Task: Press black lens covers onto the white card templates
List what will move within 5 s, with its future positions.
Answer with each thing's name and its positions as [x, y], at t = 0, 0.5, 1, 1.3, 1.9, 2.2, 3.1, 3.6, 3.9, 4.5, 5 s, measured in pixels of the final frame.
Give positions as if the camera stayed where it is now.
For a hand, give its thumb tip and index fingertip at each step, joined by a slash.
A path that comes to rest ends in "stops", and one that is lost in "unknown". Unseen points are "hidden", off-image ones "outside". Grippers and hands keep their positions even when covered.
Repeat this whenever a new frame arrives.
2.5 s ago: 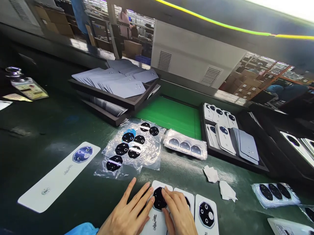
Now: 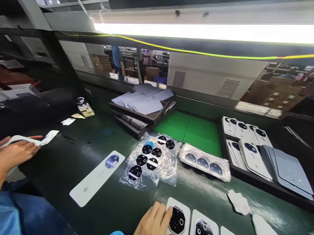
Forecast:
black octagonal lens cover: [135, 172] [135, 172] [136, 172] [134, 172] [132, 172] [139, 169] outside outside outside outside outside
left hand: [173, 230]/[170, 207] [129, 176]/[134, 158] [131, 177]/[143, 155] [127, 178]/[140, 160] [127, 177]/[136, 155] [126, 177]/[133, 153] outside/[194, 234] outside outside stops

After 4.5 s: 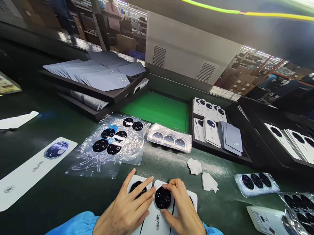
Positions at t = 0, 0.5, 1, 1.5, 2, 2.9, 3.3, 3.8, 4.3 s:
left hand: [153, 204]/[155, 200] [154, 205]/[156, 199] [154, 205]/[156, 199] [153, 207]/[156, 200] [152, 205]/[157, 200] [151, 207]/[158, 199] [151, 205]/[157, 199] [150, 205]/[157, 198] [151, 212]/[157, 198]
right hand: [170, 209]/[161, 189] [168, 211]/[161, 191] [170, 211]/[161, 191] [167, 208]/[159, 191] [165, 204]/[161, 193] [161, 212]/[160, 184] [162, 210]/[162, 189] [160, 211]/[163, 191] [160, 216]/[162, 190]

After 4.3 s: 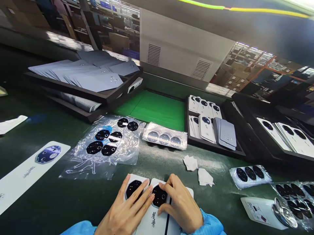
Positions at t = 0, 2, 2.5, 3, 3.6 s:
left hand: [148, 209]/[154, 196] [153, 206]/[154, 190] [153, 215]/[156, 207] [130, 183]/[133, 184] [100, 154]/[99, 131]

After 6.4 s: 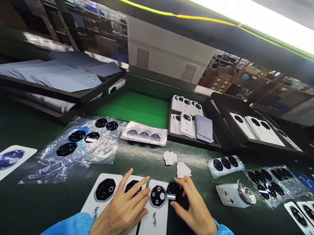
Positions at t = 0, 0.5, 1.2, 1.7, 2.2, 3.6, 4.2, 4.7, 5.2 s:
black octagonal lens cover: [174, 192] [159, 195] stops
left hand: [148, 200]/[151, 198] [151, 203]/[152, 196] [151, 202]/[152, 195] [150, 202]/[151, 195] [150, 202]/[152, 196] [147, 207]/[153, 196] [156, 208]/[154, 194] [157, 203]/[163, 187] [163, 209]/[165, 196]
right hand: [178, 201]/[172, 182] [167, 206]/[159, 187] [165, 205]/[155, 186] [165, 205]/[156, 187] [165, 203]/[156, 186] [159, 205]/[155, 187] [168, 216]/[159, 207] [168, 223]/[159, 210] [168, 224]/[160, 214]

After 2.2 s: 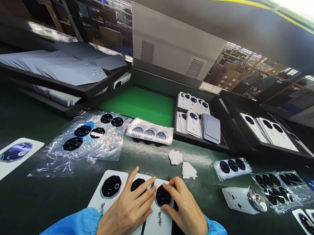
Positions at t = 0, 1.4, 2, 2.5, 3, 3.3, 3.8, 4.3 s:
left hand: [157, 203]/[158, 197] [153, 208]/[158, 196] [162, 209]/[160, 194] [163, 204]/[169, 188] [168, 209]/[171, 196] [169, 212]/[172, 205] [159, 213]/[162, 205] [162, 209]/[160, 191]
right hand: [170, 204]/[161, 186] [164, 204]/[160, 187] [174, 218]/[164, 207] [175, 226]/[164, 211] [175, 227]/[165, 215] [171, 224]/[163, 213] [175, 223]/[166, 215] [171, 222]/[168, 200]

